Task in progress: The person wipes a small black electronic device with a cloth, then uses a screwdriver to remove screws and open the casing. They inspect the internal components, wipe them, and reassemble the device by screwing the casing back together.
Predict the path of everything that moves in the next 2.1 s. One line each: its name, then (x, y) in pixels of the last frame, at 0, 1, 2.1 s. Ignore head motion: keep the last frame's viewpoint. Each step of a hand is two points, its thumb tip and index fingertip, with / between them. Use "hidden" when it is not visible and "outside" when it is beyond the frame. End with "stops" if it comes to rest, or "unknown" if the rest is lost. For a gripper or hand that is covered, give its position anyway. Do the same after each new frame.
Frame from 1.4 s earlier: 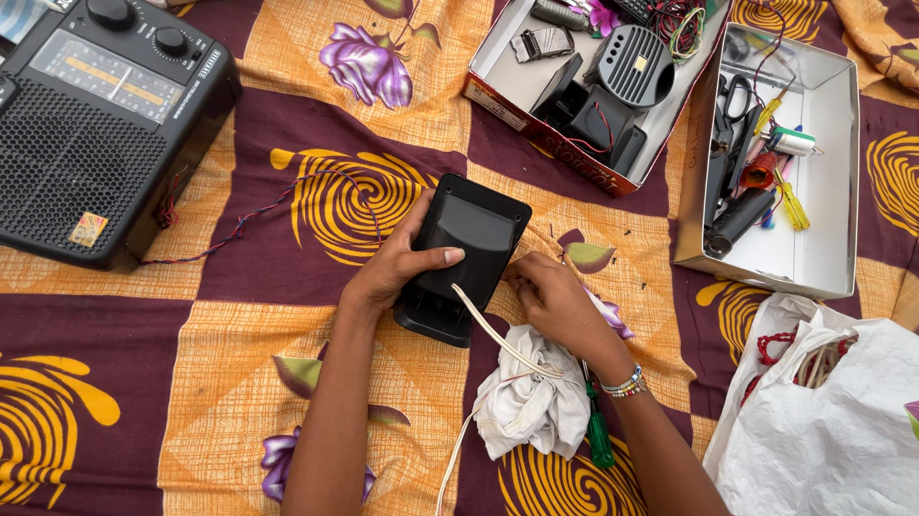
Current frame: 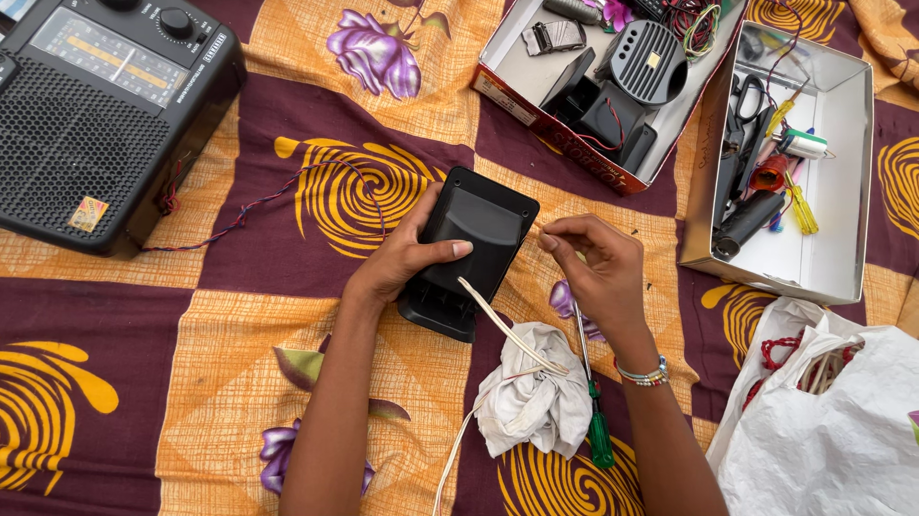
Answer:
tiny screw: (541, 232) (524, 219) (526, 222)
right hand: (544, 240)/(544, 229) (526, 227)/(530, 217) (532, 233)/(544, 214)

